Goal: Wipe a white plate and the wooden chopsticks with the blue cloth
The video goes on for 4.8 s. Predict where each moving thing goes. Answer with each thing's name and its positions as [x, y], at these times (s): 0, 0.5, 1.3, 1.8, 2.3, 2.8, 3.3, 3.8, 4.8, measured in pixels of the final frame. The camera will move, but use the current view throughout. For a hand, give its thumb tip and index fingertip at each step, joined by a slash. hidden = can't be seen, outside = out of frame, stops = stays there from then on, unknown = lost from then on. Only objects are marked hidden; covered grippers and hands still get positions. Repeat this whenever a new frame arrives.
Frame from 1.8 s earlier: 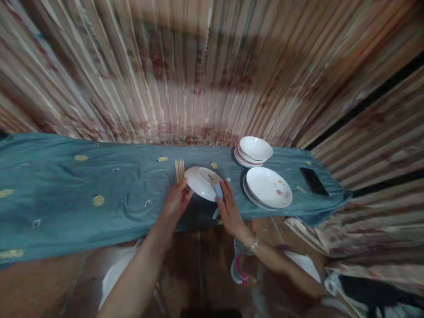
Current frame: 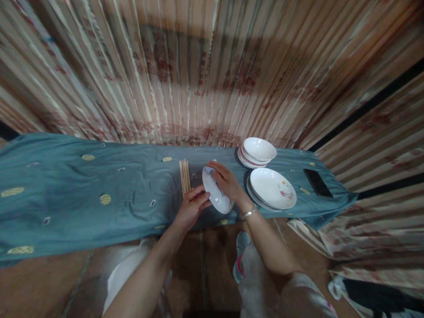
white floral plate: [217, 189] [216, 188] [212, 183] [213, 183] [211, 182] [214, 180] [226, 170] [214, 180] [214, 188]
light blue cloth: [211, 170] [224, 178] [223, 192] [214, 188] [214, 184] [222, 185] [245, 163] [235, 193] [221, 186]
left hand: [213, 194]/[214, 190] [209, 192]/[209, 186] [203, 183]/[200, 181] [208, 187]/[207, 182] [209, 188]/[207, 183] [208, 181]/[206, 177] [201, 183]/[196, 175] [202, 189]/[199, 183] [202, 191]/[197, 185]
right hand: [213, 172]/[205, 166] [224, 174]/[219, 170] [215, 207]/[222, 181] [210, 201]/[214, 176] [206, 207]/[214, 171] [219, 196]/[221, 175] [243, 166]/[239, 165] [233, 172]/[226, 174] [221, 189]/[219, 184]

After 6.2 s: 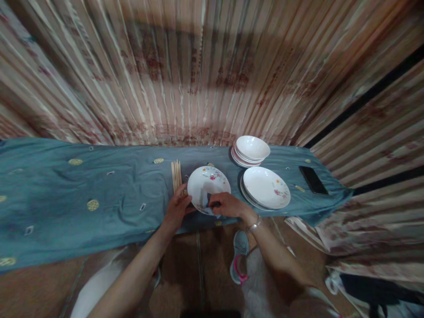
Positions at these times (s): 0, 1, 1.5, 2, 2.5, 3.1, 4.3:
light blue cloth: [208, 201] [209, 174] [199, 189] [216, 197] [218, 179] [199, 188] [219, 177]
right hand: [213, 211]/[208, 210] [209, 182]/[205, 170] [198, 199]/[195, 199] [219, 204]/[218, 206] [217, 186]/[215, 185] [200, 196]/[193, 193] [219, 183]/[214, 178]

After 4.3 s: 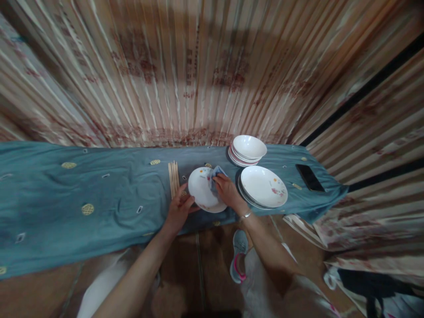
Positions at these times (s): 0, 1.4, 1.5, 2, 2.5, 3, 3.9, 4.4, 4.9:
white floral plate: [209, 190] [211, 190] [211, 189] [210, 190] [211, 189] [210, 190] [205, 181] [236, 178] [271, 181]
light blue cloth: [217, 178] [206, 211] [209, 213] [221, 191] [211, 172] [198, 190] [261, 190] [301, 190] [297, 209]
left hand: [197, 196]/[190, 184] [194, 195]/[190, 186] [195, 196]/[191, 186] [197, 197]/[192, 186] [200, 197]/[193, 187] [197, 198]/[192, 189] [188, 193]/[183, 186] [218, 189]/[210, 181] [252, 186]/[245, 179]
right hand: [217, 184]/[212, 178] [207, 214]/[206, 218] [213, 215]/[211, 220] [223, 198]/[222, 202] [210, 182]/[206, 171] [196, 198]/[191, 195] unknown

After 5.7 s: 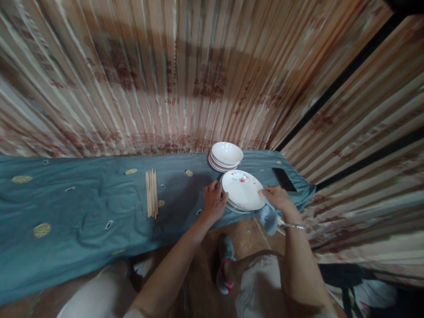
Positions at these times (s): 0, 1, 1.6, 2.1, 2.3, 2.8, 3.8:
light blue cloth: [269, 217] [253, 204] [166, 199] [173, 200] [173, 197] [176, 196] hidden
left hand: [226, 193]/[224, 185] [217, 196]/[211, 183] [158, 210]/[157, 202] [155, 210]/[154, 203] [151, 209]/[151, 205] [148, 204]/[150, 204] [153, 200]/[153, 202]
right hand: [262, 191]/[260, 195] [248, 184]/[242, 183] [172, 204]/[169, 191] [172, 197]/[175, 197] [177, 191]/[178, 193] [180, 191]/[180, 193] unknown

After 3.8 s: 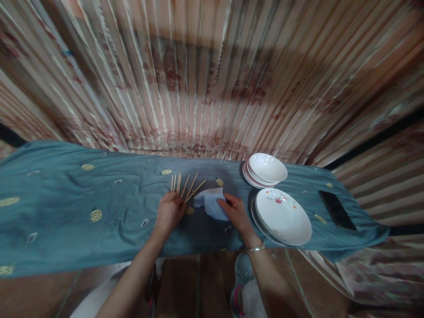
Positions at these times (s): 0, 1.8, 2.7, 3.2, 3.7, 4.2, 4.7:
light blue cloth: hidden [197, 201] [188, 206] [217, 189] [209, 192] stops
small bunch of wooden chopsticks: [193, 193] [206, 196] [207, 200] stops
left hand: [184, 204]/[184, 205] [202, 210]/[202, 217] unknown

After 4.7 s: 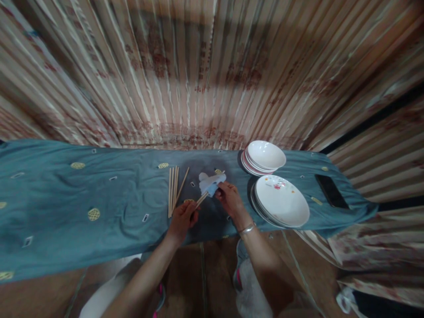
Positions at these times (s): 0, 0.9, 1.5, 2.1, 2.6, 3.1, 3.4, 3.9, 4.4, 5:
light blue cloth: [211, 183] [195, 194] [197, 192] [214, 180] [196, 195] [217, 180] [198, 194] [196, 195] [221, 209] [225, 220]
small bunch of wooden chopsticks: [206, 193] [205, 187] [205, 187] [208, 194] [205, 187] [209, 195] [204, 188] [207, 186] [210, 188] [208, 210]
left hand: [197, 202]/[198, 209] [195, 200]/[193, 208] [197, 201]/[196, 208] [200, 204]/[199, 211] [197, 202]/[194, 210] [201, 205]/[200, 213] [199, 201]/[196, 209] [197, 204]/[200, 204] [187, 195]/[188, 187] [203, 214]/[207, 208]
right hand: [217, 183]/[218, 186] [203, 192]/[205, 198] [206, 190]/[207, 195] [221, 180]/[224, 185] [202, 193]/[204, 196] [224, 179]/[226, 184] [204, 192]/[206, 197] [204, 193]/[204, 196] [218, 197]/[217, 200] [222, 211]/[227, 216]

